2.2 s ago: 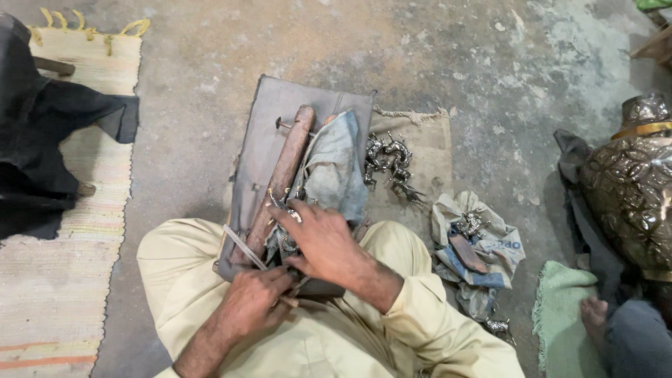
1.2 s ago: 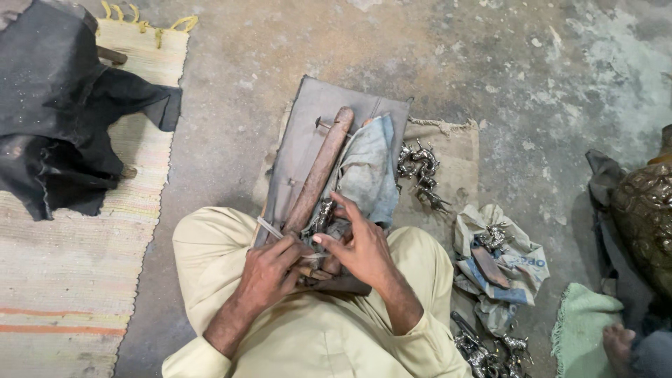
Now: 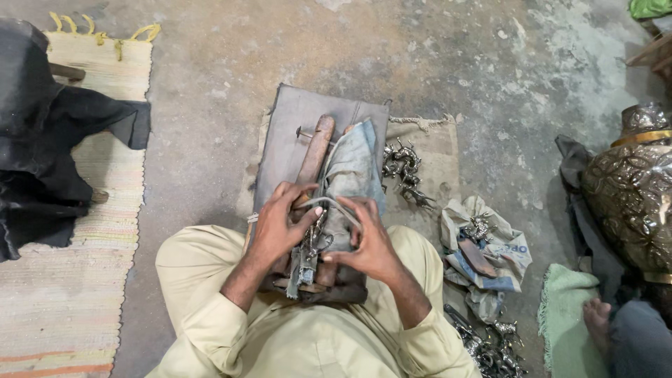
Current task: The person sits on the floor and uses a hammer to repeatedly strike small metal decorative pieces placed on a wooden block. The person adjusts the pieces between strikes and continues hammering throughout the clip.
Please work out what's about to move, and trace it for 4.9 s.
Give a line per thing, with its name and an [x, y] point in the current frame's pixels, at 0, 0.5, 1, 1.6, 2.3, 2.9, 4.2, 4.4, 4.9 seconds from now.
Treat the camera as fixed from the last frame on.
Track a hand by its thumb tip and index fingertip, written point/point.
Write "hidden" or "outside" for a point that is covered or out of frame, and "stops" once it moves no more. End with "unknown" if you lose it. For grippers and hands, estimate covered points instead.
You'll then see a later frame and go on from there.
small shiny metal animal figurine: [315, 229] [321, 233] [310, 234] [308, 229] [307, 230] [306, 240] [320, 238] stops
small brown chisel: [299, 202] [306, 218] [306, 227] [298, 224] [300, 225] [301, 234] [264, 199] [266, 201] [282, 203]
grey cord loop: [324, 201] [337, 218] [333, 215] [326, 208] [328, 208] [308, 204] stops
left hand: [317, 211]/[316, 187] [326, 234]/[319, 200] [319, 250]/[321, 218] [303, 234]/[311, 207] [309, 236]/[314, 208] [313, 273]/[315, 216] [273, 207]/[267, 190] [275, 212]/[273, 195] [295, 221]/[288, 202]
right hand: [326, 258]/[341, 198] [398, 236]/[395, 230] [392, 250]/[392, 247] [360, 180]/[355, 177] [381, 236]/[386, 228] [327, 276]/[349, 218] [413, 236]/[417, 222] [433, 275]/[437, 264] [422, 294]/[434, 286]

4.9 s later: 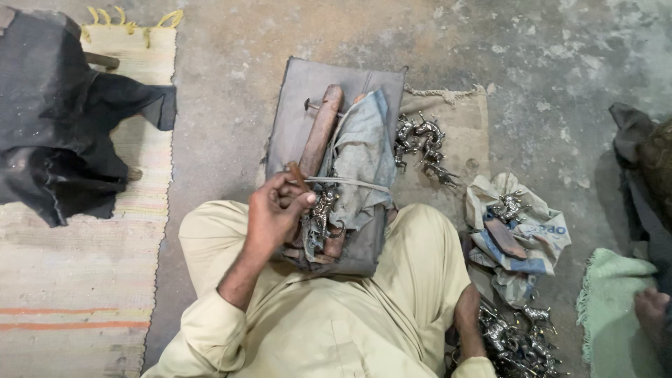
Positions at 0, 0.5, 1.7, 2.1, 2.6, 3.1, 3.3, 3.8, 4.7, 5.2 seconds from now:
dark wooden mallet stick: hidden [442, 212] [421, 163] [429, 158] [431, 153] [426, 147] [426, 149] [411, 142] [417, 146] [425, 153]
small brown chisel: [299, 180] [319, 196] [330, 196] [336, 189] [339, 193] [339, 189] [339, 192] [335, 192] [338, 193] [341, 196]
left hand: [312, 197]/[305, 179] [328, 206]/[321, 189] [332, 207]/[330, 186] [332, 212]/[336, 191] [346, 204]/[341, 194] [348, 202]/[339, 186] [348, 205]/[342, 194] [344, 206]/[336, 191] [350, 204]/[341, 189] [353, 209]/[345, 195]
right hand: [447, 276]/[460, 268] [427, 222]/[429, 207] [425, 178]/[420, 152] [430, 175]/[412, 148] [434, 167]/[406, 140] [427, 161]/[403, 136] [426, 158]/[404, 138] [412, 152]/[392, 130] [417, 163]/[404, 139] [432, 159]/[416, 143]

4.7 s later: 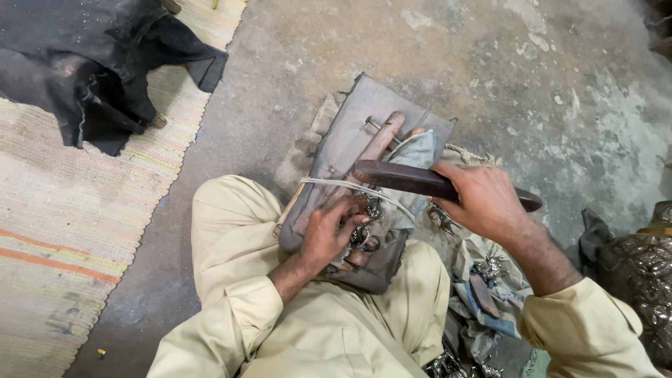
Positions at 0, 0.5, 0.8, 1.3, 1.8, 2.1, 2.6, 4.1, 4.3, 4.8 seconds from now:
small shiny metal animal figurine: [370, 212] [370, 212] [370, 212] [370, 212] [370, 212] [370, 212] [353, 205] [352, 216] stops
dark wooden mallet stick: [445, 185] [452, 193] [451, 183] [448, 177] [453, 196] [413, 227] [341, 213] [461, 228] [477, 217] [463, 227]
small brown chisel: [356, 204] [358, 207] [362, 207] [360, 207] [357, 210] [339, 189] [303, 166] [363, 212] [372, 217] [361, 211]
left hand: [364, 217]/[360, 200] [365, 222]/[363, 207] [362, 218]/[361, 203] [359, 220]/[359, 200] [355, 221]/[357, 203] [347, 204]/[345, 186] [311, 190]/[315, 167] [357, 223]/[370, 210] [360, 225]/[374, 210] [352, 220]/[366, 203]
right hand: [440, 200]/[435, 174] [456, 200]/[447, 181] [454, 199]/[446, 179] [451, 194]/[450, 175] [453, 210]/[446, 186] [390, 246]/[399, 242] [327, 234]/[347, 228] [462, 237]/[456, 212] [462, 227]/[466, 203] [462, 241]/[458, 215]

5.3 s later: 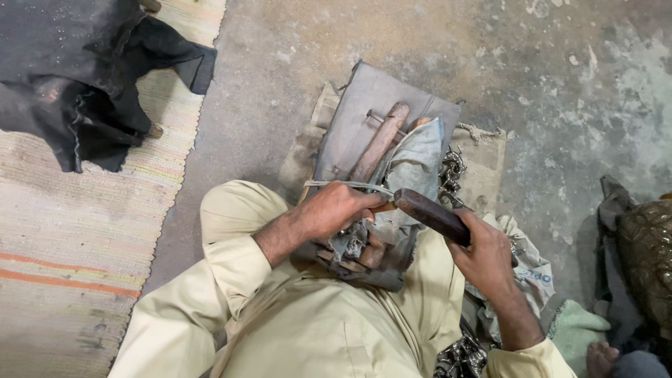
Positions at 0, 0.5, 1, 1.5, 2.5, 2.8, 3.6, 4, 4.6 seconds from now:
dark wooden mallet stick: [449, 225] [459, 225] [453, 228] [451, 231] [423, 237] [432, 227] [428, 227] [427, 241] [433, 241]
small brown chisel: [381, 207] [378, 213] [377, 218] [375, 223] [358, 204] [357, 201] [360, 204] [354, 210] [354, 208]
left hand: [371, 219]/[380, 203] [368, 223]/[376, 209] [350, 225]/[373, 211] [361, 229]/[376, 216] [338, 212]/[363, 198] [339, 209]/[362, 198] [351, 215]/[360, 200] [337, 212]/[355, 207] [337, 213]/[356, 209]
right hand: [449, 236]/[454, 212] [454, 234]/[461, 212] [453, 239]/[456, 216] [449, 244]/[452, 223] [415, 244]/[430, 225] [435, 236]/[445, 212] [426, 239]/[433, 221] [428, 249]/[436, 229] [429, 245]/[441, 226]

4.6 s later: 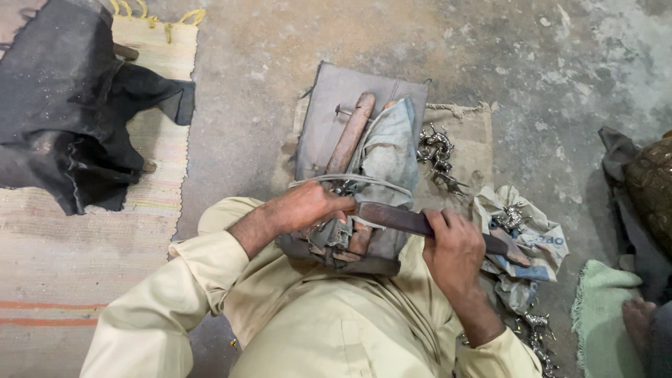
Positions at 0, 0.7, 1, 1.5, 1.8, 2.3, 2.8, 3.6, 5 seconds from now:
dark wooden mallet stick: [430, 226] [408, 234] [407, 236] [404, 236] [415, 222] [438, 181] [444, 175] [454, 179] [452, 160]
small brown chisel: [348, 208] [332, 163] [375, 152] [332, 160] [360, 171] [360, 174] [363, 174] [364, 180] [356, 168]
left hand: [332, 216]/[350, 208] [347, 177]/[341, 160] [383, 165]/[382, 141] [347, 172]/[342, 156] [356, 186]/[359, 164] [356, 189]/[358, 170] [357, 189]/[362, 168] [352, 195]/[368, 172] [359, 184]/[353, 169]
right hand: [428, 231]/[434, 209] [395, 252]/[399, 240] [392, 250]/[396, 239] [390, 253]/[394, 241] [401, 238]/[404, 225] [443, 192]/[440, 161] [444, 186]/[445, 160] [451, 188]/[449, 164] [452, 174]/[447, 149]

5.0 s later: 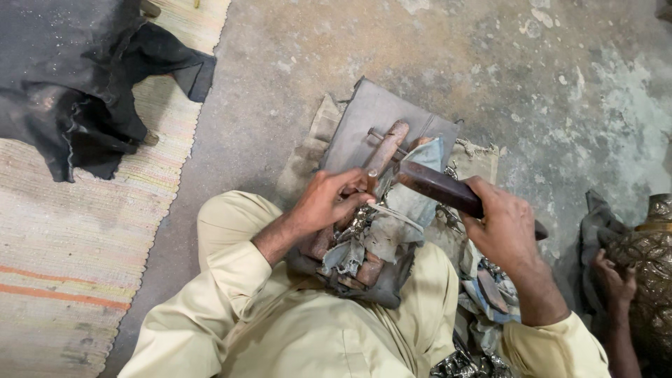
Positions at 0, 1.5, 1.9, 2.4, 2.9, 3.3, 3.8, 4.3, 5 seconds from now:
dark wooden mallet stick: [465, 197] [465, 164] [458, 180] [457, 189] [473, 175] [447, 259] [422, 273] [416, 242] [382, 227]
small brown chisel: [370, 184] [371, 187] [371, 190] [369, 194] [353, 185] [295, 202] [358, 248] [350, 186] [350, 228]
grey cord loop: [376, 207] [376, 207] [376, 207] [376, 207] [376, 207] [376, 207] [376, 207] [374, 201] [366, 242]
left hand: [369, 201]/[366, 184] [366, 201]/[368, 179] [367, 203]/[368, 183] [356, 205]/[369, 187] [359, 200]/[364, 186] [295, 207]/[304, 202] [361, 256]/[363, 241] [356, 218]/[348, 183] [349, 250]/[346, 225]
right hand: [462, 211]/[463, 186] [450, 185]/[467, 169] [455, 195]/[461, 174] [456, 200]/[457, 174] [452, 196]/[466, 187] [432, 251]/[434, 253] [407, 258]/[410, 266] [396, 238]/[398, 236] [353, 248]/[371, 226]

